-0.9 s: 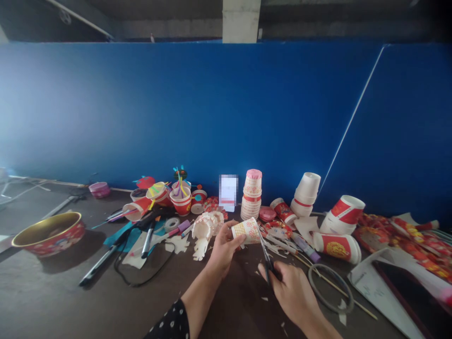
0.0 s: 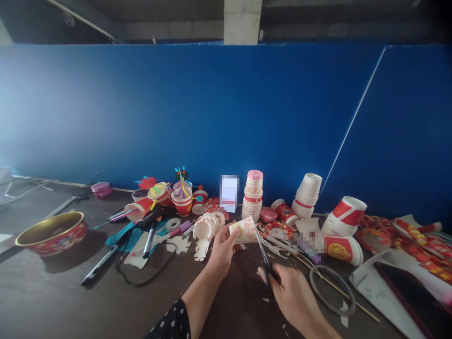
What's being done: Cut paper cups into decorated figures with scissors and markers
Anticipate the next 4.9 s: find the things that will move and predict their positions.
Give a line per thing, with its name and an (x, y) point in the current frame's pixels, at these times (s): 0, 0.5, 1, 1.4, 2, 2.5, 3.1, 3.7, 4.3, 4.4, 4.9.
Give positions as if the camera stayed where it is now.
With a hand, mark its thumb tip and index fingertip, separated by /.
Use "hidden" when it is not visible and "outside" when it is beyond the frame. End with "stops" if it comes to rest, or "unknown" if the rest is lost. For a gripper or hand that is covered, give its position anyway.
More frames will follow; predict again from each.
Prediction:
left hand: (239, 226)/(238, 224) (246, 232)/(241, 227) (246, 234)/(240, 225) (245, 233)/(238, 223) (240, 226)/(240, 225) (243, 230)/(240, 226) (247, 235)/(242, 229) stops

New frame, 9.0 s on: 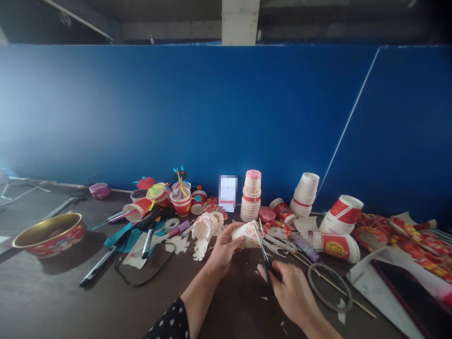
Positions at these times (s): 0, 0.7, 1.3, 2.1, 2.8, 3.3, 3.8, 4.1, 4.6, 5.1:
white paper cup with red pattern: (246, 235) (250, 240) (249, 239) (247, 238) (254, 249) (257, 248) (255, 244) (256, 243) (248, 236) (236, 226)
black-handled scissors: (266, 257) (267, 257) (267, 256) (278, 250) (286, 254) (287, 255) (288, 256) (287, 257) (270, 265) (259, 277)
left hand: (246, 235)/(244, 225) (250, 240)/(248, 229) (250, 240)/(247, 228) (246, 236)/(239, 224) (254, 248)/(246, 224) (253, 242)/(251, 235) (249, 237)/(250, 228) (263, 261)/(255, 230) (255, 255)/(243, 218) (238, 245)/(227, 210)
right hand: (261, 264)/(271, 284) (261, 267)/(275, 285) (262, 263)/(270, 284) (273, 255)/(274, 271) (271, 257)/(274, 257) (270, 261)/(273, 260) (271, 259)/(275, 260) (270, 259)/(274, 259) (257, 270)/(263, 273) (250, 285)/(265, 304)

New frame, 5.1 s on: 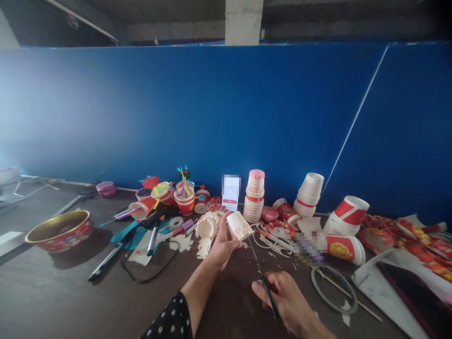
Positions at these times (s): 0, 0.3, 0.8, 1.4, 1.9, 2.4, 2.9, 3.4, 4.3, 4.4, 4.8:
white paper cup with red pattern: (239, 226) (239, 225) (247, 231) (250, 234) (251, 234) (251, 234) (251, 234) (250, 233) (254, 238) stops
black-handled scissors: (262, 277) (261, 277) (261, 273) (261, 271) (262, 270) (262, 270) (261, 270) (261, 269) (263, 266) stops
left hand: (241, 245)/(230, 210) (240, 244)/(227, 208) (252, 252)/(240, 214) (256, 254)/(246, 218) (255, 255)/(246, 218) (256, 256)/(247, 218) (255, 255)/(246, 218) (254, 255)/(245, 218) (257, 260)/(250, 222) stops
right hand: (253, 285)/(268, 304) (253, 284)/(271, 304) (252, 278)/(267, 301) (252, 279)/(268, 299) (253, 279)/(267, 299) (252, 278)/(267, 300) (252, 277)/(266, 300) (252, 276)/(263, 299) stops

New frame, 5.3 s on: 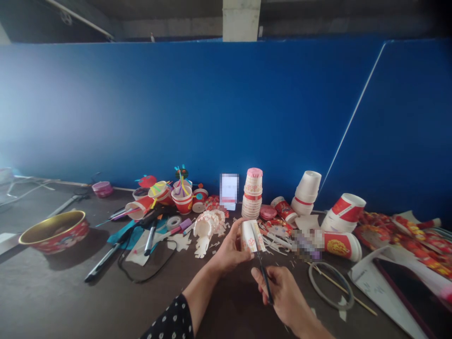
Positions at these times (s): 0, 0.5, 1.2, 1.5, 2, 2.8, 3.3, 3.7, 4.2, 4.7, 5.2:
white paper cup with red pattern: (252, 236) (252, 236) (244, 227) (245, 229) (249, 232) (249, 231) (249, 231) (252, 235) stops
black-handled scissors: (262, 264) (262, 263) (258, 274) (257, 273) (258, 271) (259, 269) (259, 268) (260, 267) stops
left hand: (257, 258)/(248, 219) (256, 258)/(246, 216) (250, 245)/(236, 214) (251, 247)/(238, 214) (254, 252)/(242, 218) (252, 250)/(241, 217) (252, 249)/(241, 217) (254, 255)/(246, 220) stops
right hand: (252, 269)/(262, 294) (252, 268)/(262, 293) (248, 278)/(264, 300) (248, 277)/(264, 297) (250, 275)/(265, 295) (250, 277)/(266, 296) (250, 276)/(263, 297) stops

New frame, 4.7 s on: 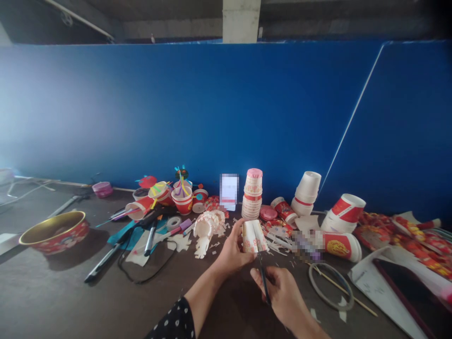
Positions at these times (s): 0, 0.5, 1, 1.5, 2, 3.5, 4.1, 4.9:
white paper cup with red pattern: (254, 236) (254, 237) (254, 237) (254, 237) (254, 236) (250, 237) (244, 234) (243, 230)
black-handled scissors: (261, 265) (262, 265) (261, 265) (261, 265) (261, 265) (262, 264) (259, 275) (255, 279)
left hand: (256, 257)/(248, 220) (255, 258)/(249, 221) (255, 258)/(248, 222) (255, 257)/(248, 222) (256, 257)/(248, 221) (243, 229)/(248, 230) (239, 225)/(246, 225) (237, 223)/(236, 214)
right hand: (251, 272)/(265, 294) (250, 273)/(264, 294) (251, 273)/(265, 292) (251, 272)/(265, 293) (251, 271)/(262, 292) (251, 271)/(260, 293) (247, 278)/(258, 300) (246, 280)/(260, 301)

